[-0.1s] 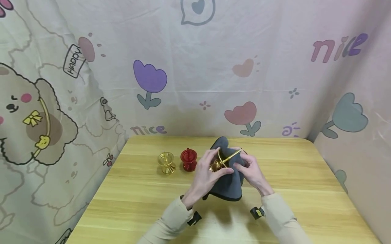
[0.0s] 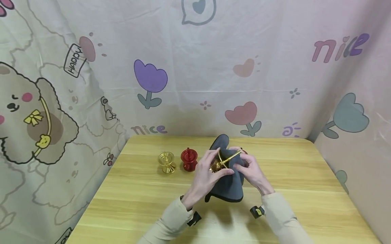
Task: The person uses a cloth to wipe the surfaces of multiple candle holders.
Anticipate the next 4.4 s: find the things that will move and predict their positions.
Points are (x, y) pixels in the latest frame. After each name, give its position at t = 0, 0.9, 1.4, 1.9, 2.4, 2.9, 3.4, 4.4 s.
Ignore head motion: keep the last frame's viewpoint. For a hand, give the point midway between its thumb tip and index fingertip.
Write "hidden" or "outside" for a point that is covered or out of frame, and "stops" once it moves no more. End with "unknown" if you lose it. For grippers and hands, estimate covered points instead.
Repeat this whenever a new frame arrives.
gold candle holder: (219, 165) (217, 170) (216, 169) (217, 171) (216, 172) (216, 172) (215, 171) (216, 169)
left hand: (224, 161) (224, 165) (222, 164) (222, 165) (221, 166) (223, 167) (220, 166) (216, 165)

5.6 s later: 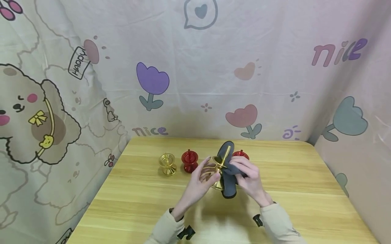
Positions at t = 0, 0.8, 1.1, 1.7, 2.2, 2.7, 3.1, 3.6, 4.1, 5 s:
left hand: (213, 167) (212, 174) stops

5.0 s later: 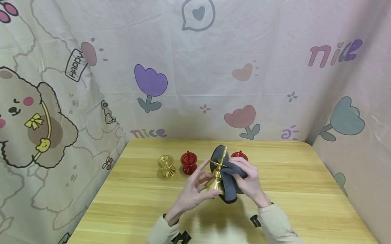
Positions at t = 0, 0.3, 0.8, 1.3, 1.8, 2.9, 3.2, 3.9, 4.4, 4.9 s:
dark gray cloth: (229, 177) (229, 176) (230, 177) (229, 178) (228, 182) (227, 188) (225, 185) (224, 185) (224, 185) (225, 189)
right hand: (224, 167) (225, 168) (226, 167) (226, 169) (222, 175) stops

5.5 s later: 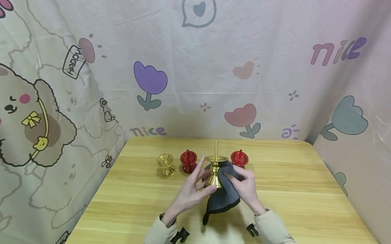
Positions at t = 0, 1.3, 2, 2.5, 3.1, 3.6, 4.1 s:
right hand: (220, 173) (219, 174) (219, 176) (219, 183) (220, 181) stops

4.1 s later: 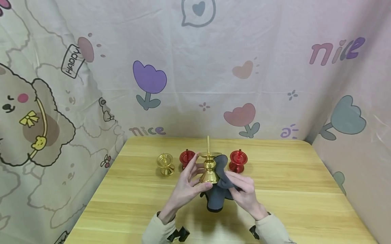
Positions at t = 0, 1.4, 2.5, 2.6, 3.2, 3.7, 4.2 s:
dark gray cloth: (220, 186) (217, 179) (218, 178) (219, 178) (219, 179) (221, 182) (220, 185)

